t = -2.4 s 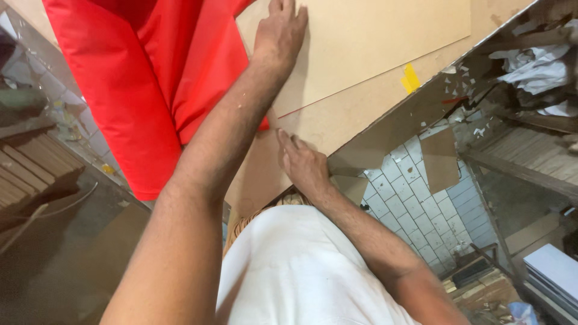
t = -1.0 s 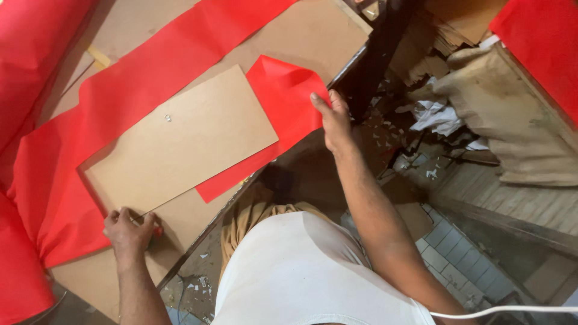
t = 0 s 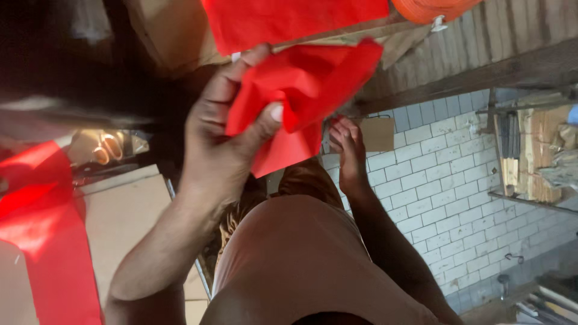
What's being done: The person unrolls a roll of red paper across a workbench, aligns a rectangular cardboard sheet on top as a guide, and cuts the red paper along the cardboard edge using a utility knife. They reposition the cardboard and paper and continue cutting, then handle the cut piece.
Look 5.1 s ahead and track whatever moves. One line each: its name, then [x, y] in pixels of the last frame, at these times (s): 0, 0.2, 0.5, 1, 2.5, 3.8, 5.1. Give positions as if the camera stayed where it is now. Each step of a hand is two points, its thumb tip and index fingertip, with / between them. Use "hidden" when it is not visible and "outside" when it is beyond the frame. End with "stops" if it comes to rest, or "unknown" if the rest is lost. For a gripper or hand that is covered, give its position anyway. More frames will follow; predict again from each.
rectangular cardboard template: [13, 287] [13, 287] hidden hidden outside [155, 296] [155, 296]
rectangular red paper piece: [298, 95] [254, 18] outside outside outside stops
left hand: [274, 117]/[255, 61] outside outside [224, 4]/outside [203, 315]/outside outside outside
right hand: [349, 130]/[340, 117] [376, 73]/[354, 68] outside outside [189, 308]/[160, 317] outside outside

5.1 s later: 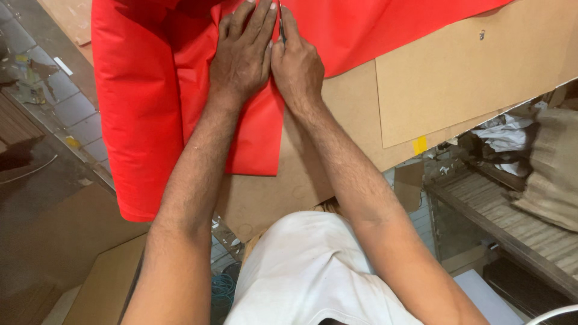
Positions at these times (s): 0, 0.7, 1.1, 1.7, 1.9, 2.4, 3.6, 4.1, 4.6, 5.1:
teal and red utility knife: [282, 29] [282, 48] [295, 114] [359, 64] [411, 159] outside outside outside outside outside
long red paper strip: [388, 25] [388, 25] [388, 25] [465, 87] outside outside outside outside outside hidden
left hand: [273, 41]/[272, 4] [270, 41]/[273, 7] [268, 44]/[273, 11] [271, 40]/[276, 2] [280, 42]/outside [404, 164]/[413, 133] outside outside outside/[557, 62] [514, 91]/[504, 84]
right hand: [280, 37]/outside [280, 52]/[286, 14] [296, 125]/[298, 95] [352, 59]/[362, 66] [392, 156]/[396, 152] outside outside outside outside outside

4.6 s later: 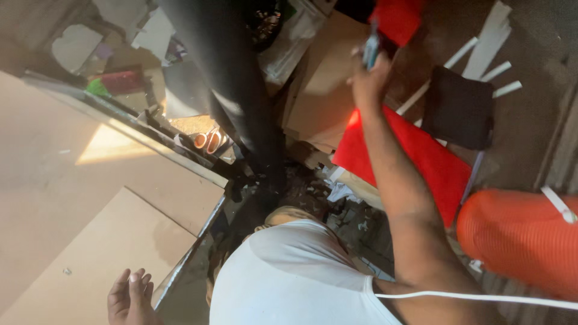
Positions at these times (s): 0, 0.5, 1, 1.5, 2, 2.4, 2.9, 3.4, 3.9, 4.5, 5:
rectangular cardboard template: [104, 262] [104, 262] [81, 290] [61, 315] stops
roll of red paper: outside outside outside outside outside outside [10, 290] [40, 282] [16, 252] [28, 249] [28, 249]
teal and red utility knife: [371, 50] [196, 215] [147, 229] [136, 205] [78, 231] [22, 274] [72, 243] [46, 236] [14, 230] [47, 263] [127, 238]
left hand: [133, 276]/[126, 274] [122, 307]/[102, 313] outside outside outside outside outside outside outside outside outside
right hand: [357, 52]/[359, 58] [190, 220]/[182, 215] [148, 231]/[131, 224] [141, 209]/[131, 198] [66, 231]/[73, 223] outside/[15, 222] [35, 246]/[73, 219] [11, 238]/[44, 229] outside/[11, 214] [39, 273]/[28, 242] [115, 247]/[123, 225]

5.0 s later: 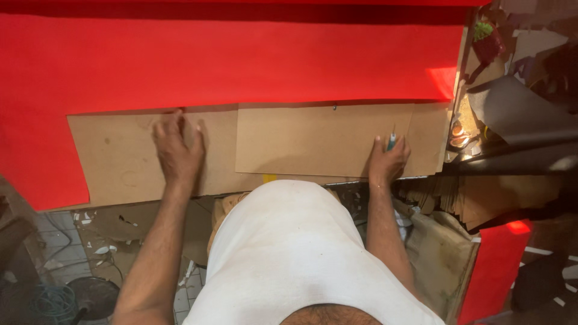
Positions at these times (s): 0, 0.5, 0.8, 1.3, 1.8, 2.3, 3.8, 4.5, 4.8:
rectangular cardboard template: [323, 139] [321, 156] [340, 109] [358, 52] [358, 52] [358, 52] [358, 52] [339, 110] [339, 113]
roll of red paper: [239, 23] [239, 23] [239, 23] outside outside [255, 33] [281, 2] [190, 108] [190, 108]
teal and red utility knife: [391, 142] [411, 182] [456, 125] [471, 101] [475, 97] [454, 141] outside [426, 161] [431, 161]
left hand: [200, 128]/[179, 111] [239, 168]/[229, 160] [258, 127]/[245, 117] [203, 93]/[195, 94] [190, 89]/[183, 87] [186, 132]/[173, 135] [291, 171]/[271, 132] [286, 172]/[272, 145] [280, 172]/[271, 149]
right hand: [376, 135]/[397, 131] [397, 171]/[403, 167] [437, 125]/[442, 117] [454, 95]/[456, 104] [457, 92]/[465, 87] [439, 134]/[447, 129] outside [420, 162]/[433, 149] [431, 159]/[437, 151]

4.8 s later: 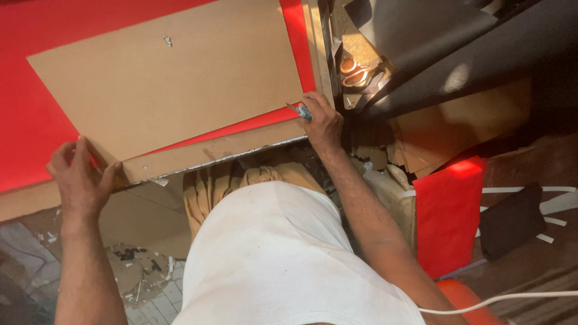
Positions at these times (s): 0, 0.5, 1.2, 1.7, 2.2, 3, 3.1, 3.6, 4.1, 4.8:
rectangular cardboard template: [173, 77] [195, 86] [198, 87] [200, 75] [205, 77] [203, 79] [204, 78] [207, 77] [198, 78] [197, 79]
teal and red utility knife: [303, 113] [317, 127] [326, 118] [322, 117] [321, 119] [320, 120] [319, 120] [322, 120] stops
left hand: [118, 167]/[84, 143] [126, 168]/[100, 141] [128, 165]/[110, 151] [126, 159]/[105, 145] [128, 157]/[104, 142] [128, 160]/[104, 147] [131, 163]/[102, 149] [125, 161]/[105, 150] [129, 163]/[111, 153] [131, 162]/[115, 155]
right hand: [304, 110]/[305, 99] [317, 120]/[318, 113] [321, 113]/[323, 103] [314, 113]/[317, 104] [315, 113]/[316, 106] [313, 114]/[315, 110] [311, 113]/[314, 110] [310, 112]/[315, 109] [315, 114]/[317, 109] [317, 111]/[320, 108]

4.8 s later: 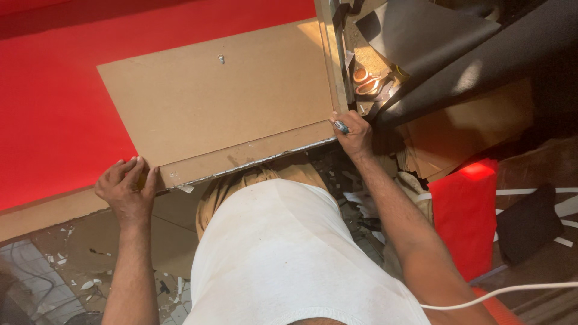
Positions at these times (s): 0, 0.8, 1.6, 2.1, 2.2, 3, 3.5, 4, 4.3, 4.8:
teal and red utility knife: [340, 127] [373, 90] [91, 54] [102, 54] [106, 53] [282, 16] [328, 4] [330, 4] [286, 51] [179, 73]
left hand: [157, 171]/[143, 165] [143, 148]/[132, 153] [179, 112]/[134, 85] [181, 117]/[135, 85] [181, 118]/[134, 85] [210, 113]/[154, 97] [212, 118]/[153, 101] [209, 113]/[140, 86] [202, 115]/[171, 77] [163, 112]/[165, 90]
right hand: [332, 119]/[335, 117] [354, 90]/[358, 84] [83, 60]/[64, 54] [100, 61]/[82, 58] [106, 59]/[85, 57] [296, 16]/[267, 13] [340, 6]/[317, 1] [348, 4]/outside [294, 63]/[276, 38] [132, 159]/[140, 147]

